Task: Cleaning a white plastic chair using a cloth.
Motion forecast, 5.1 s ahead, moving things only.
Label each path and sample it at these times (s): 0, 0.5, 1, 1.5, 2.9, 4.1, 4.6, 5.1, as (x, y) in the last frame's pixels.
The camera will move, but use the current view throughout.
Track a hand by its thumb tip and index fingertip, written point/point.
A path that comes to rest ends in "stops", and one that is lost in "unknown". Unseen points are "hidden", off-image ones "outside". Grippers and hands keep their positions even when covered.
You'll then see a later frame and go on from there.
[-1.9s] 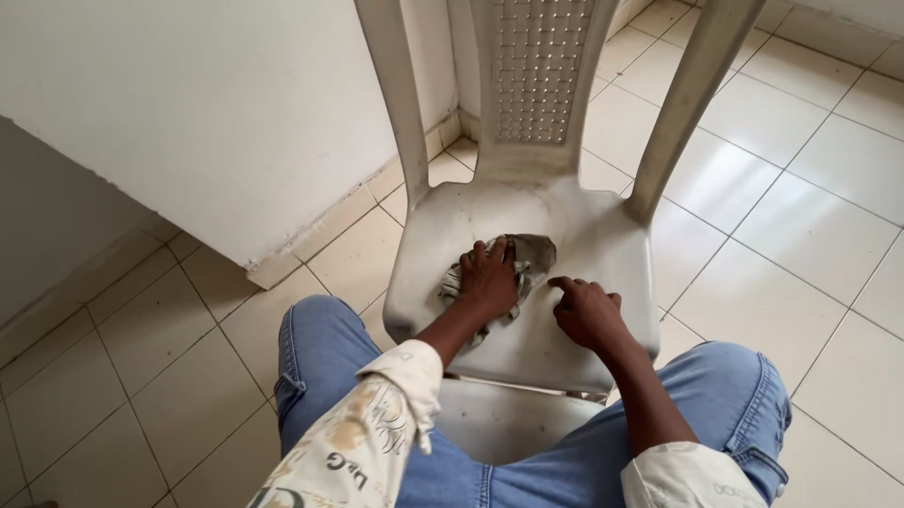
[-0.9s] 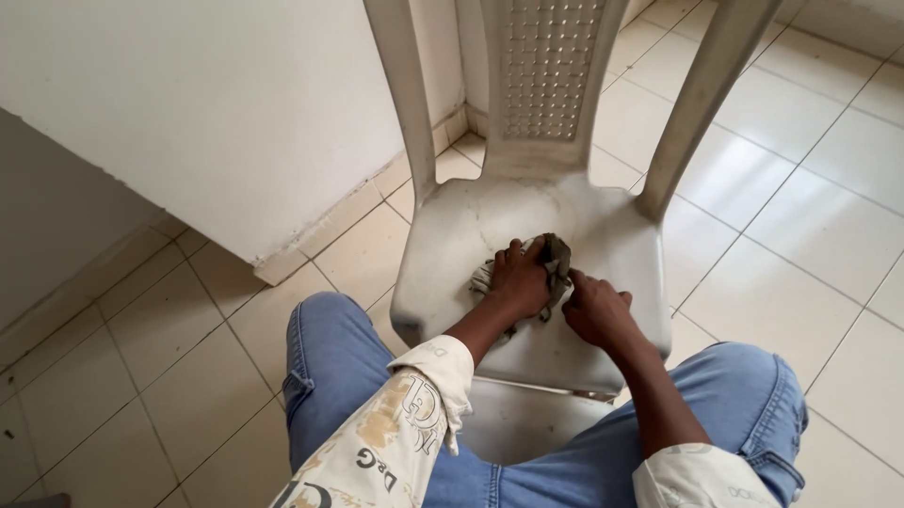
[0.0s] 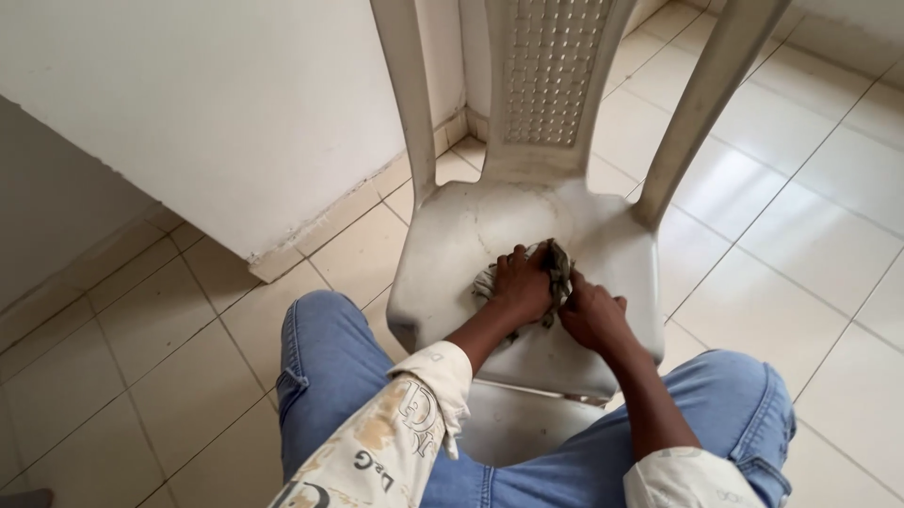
grey-green cleaning cloth: (528, 282) (511, 325) (526, 267) (515, 326) (529, 283) (512, 312) (520, 282) (503, 327)
left hand: (548, 298)/(549, 266) (530, 343)/(529, 319) (547, 274)/(547, 259) (530, 348)/(527, 327) (543, 304)/(539, 279) (534, 333)/(537, 314) (531, 302)/(529, 288) (515, 348)/(515, 335)

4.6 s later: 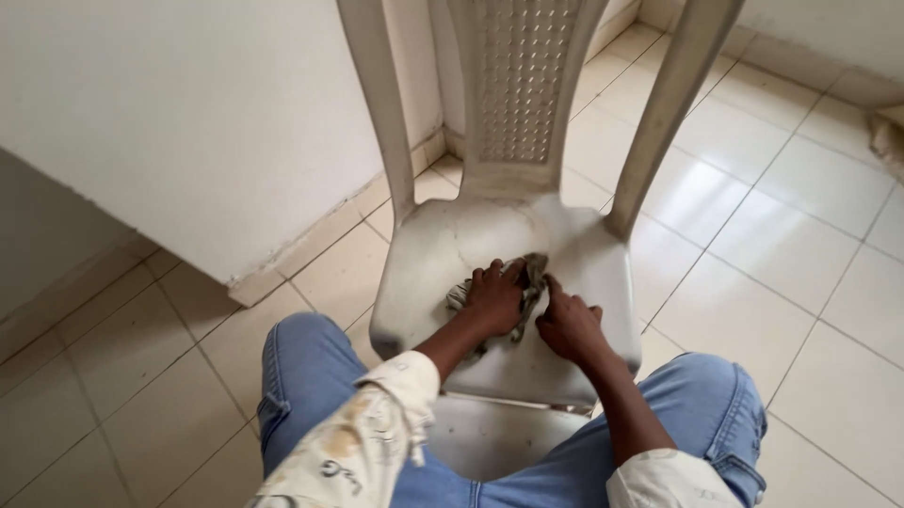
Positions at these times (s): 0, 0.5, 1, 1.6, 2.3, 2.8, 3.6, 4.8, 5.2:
grey-green cleaning cloth: (504, 296) (490, 341) (507, 291) (500, 299) (473, 305) (500, 270) (522, 281) (508, 285) (507, 283)
left hand: (516, 315)/(514, 302) (501, 362)/(502, 349) (524, 314)/(518, 291) (445, 243)/(454, 245) (430, 247)/(434, 252) (433, 243)/(436, 248) (435, 251)/(438, 253) stops
right hand: (545, 322)/(551, 275) (542, 321)/(553, 277) (534, 317)/(555, 265) (469, 317)/(492, 273) (482, 309)/(467, 269) (484, 292)/(467, 263) (508, 302)/(496, 274) (508, 301)/(485, 281) (506, 295)/(484, 287)

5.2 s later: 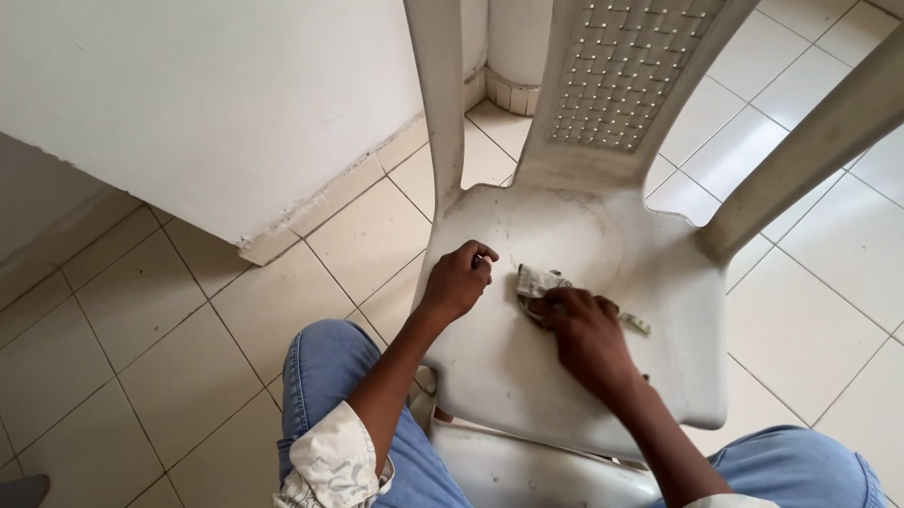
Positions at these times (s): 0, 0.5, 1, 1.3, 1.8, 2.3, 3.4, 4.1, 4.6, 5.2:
grey-green cleaning cloth: (572, 308) (620, 308) (599, 323) (611, 316) (593, 328) (602, 310) (613, 243) (563, 241) (569, 232) (548, 235)
left hand: (486, 261)/(491, 263) (485, 263)/(491, 265) (485, 267)/(491, 267) (484, 269)/(491, 269) (489, 271)/(494, 271) (491, 270)/(494, 270) (490, 270)/(497, 269) (494, 280)/(498, 280) (493, 291)/(501, 298) (489, 306)/(498, 315)
right hand: (570, 323)/(542, 309) (598, 314)/(567, 291) (571, 331)/(536, 315) (586, 313)/(553, 298) (572, 331)/(540, 309) (550, 350)/(511, 318) (589, 257)/(562, 214) (551, 260)/(520, 227) (537, 247)/(502, 212) (510, 272)/(475, 241)

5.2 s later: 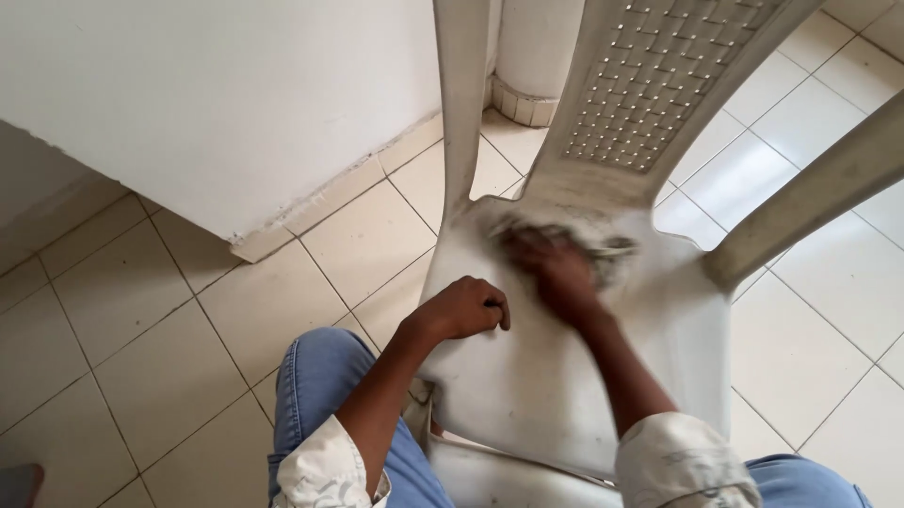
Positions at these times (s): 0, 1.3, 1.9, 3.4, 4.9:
grey-green cleaning cloth: (559, 248) (622, 292) (590, 277) (666, 342) (657, 347)
left hand: (497, 319)/(506, 328) (490, 303)/(498, 316) (495, 300)/(501, 318) (488, 307)/(495, 321) (486, 308)/(492, 321)
right hand: (518, 284)/(484, 251) (584, 303)/(549, 269) (548, 302)/(507, 275) (640, 357)/(607, 315) (630, 372)/(591, 328)

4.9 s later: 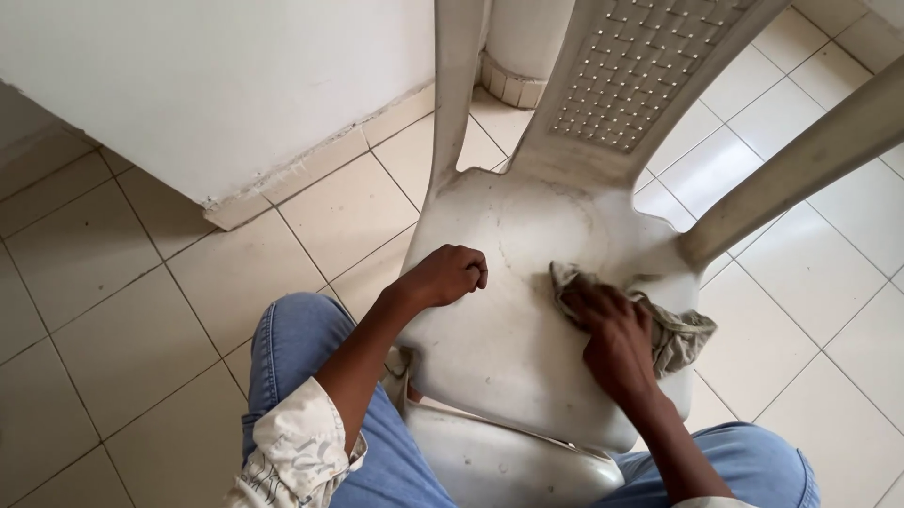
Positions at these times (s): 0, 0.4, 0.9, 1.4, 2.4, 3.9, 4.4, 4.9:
grey-green cleaning cloth: (631, 315) (644, 308) (650, 306) (644, 306) (609, 317) (585, 304) (594, 275) (580, 256)
left hand: (471, 273)/(476, 286) (474, 273)/(477, 287) (473, 269)/(476, 281) (468, 272)/(471, 285) (475, 271)/(478, 283) (526, 298)/(517, 254) (603, 295)/(587, 231) (571, 262)/(592, 236)
right hand: (605, 338)/(571, 297) (614, 326)/(594, 280) (615, 315)/(595, 284) (607, 319)/(585, 292) (571, 325)/(550, 310) (563, 327)/(541, 271) (683, 274)/(678, 257) (686, 274)/(672, 259)

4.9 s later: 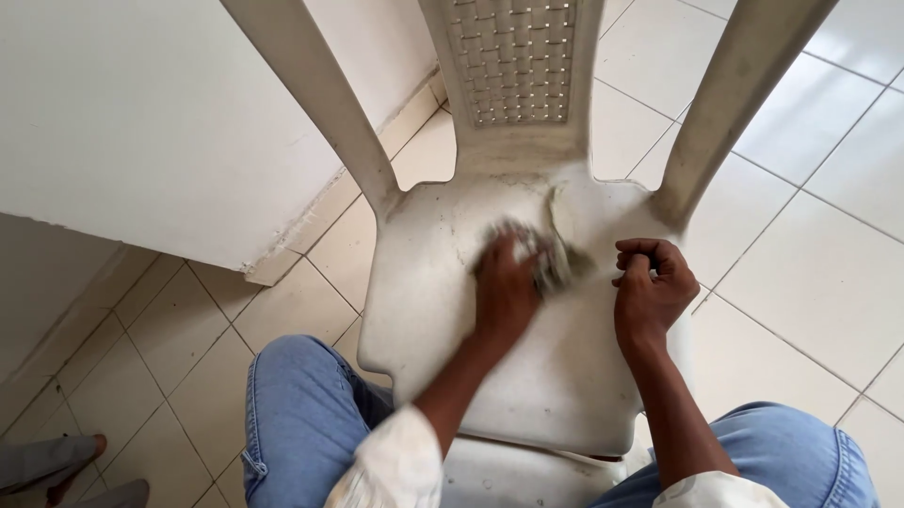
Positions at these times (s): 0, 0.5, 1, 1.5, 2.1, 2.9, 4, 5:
grey-green cleaning cloth: (531, 260) (540, 279) (540, 255) (523, 255) (508, 252) (497, 209) (529, 251) (521, 278)
left hand: (525, 268)/(537, 236) (526, 287)/(555, 263) (551, 284)/(553, 249) (537, 277)/(540, 244) (520, 277)/(531, 247) (510, 224)/(509, 191) (530, 255)/(536, 233) (520, 290)/(535, 263)
right hand: (642, 257)/(622, 244) (636, 256)/(616, 245) (635, 263)/(615, 252) (632, 263)/(611, 252) (625, 264)/(607, 251) (624, 262)/(604, 252) (621, 279)/(602, 268) (616, 282)/(594, 276)

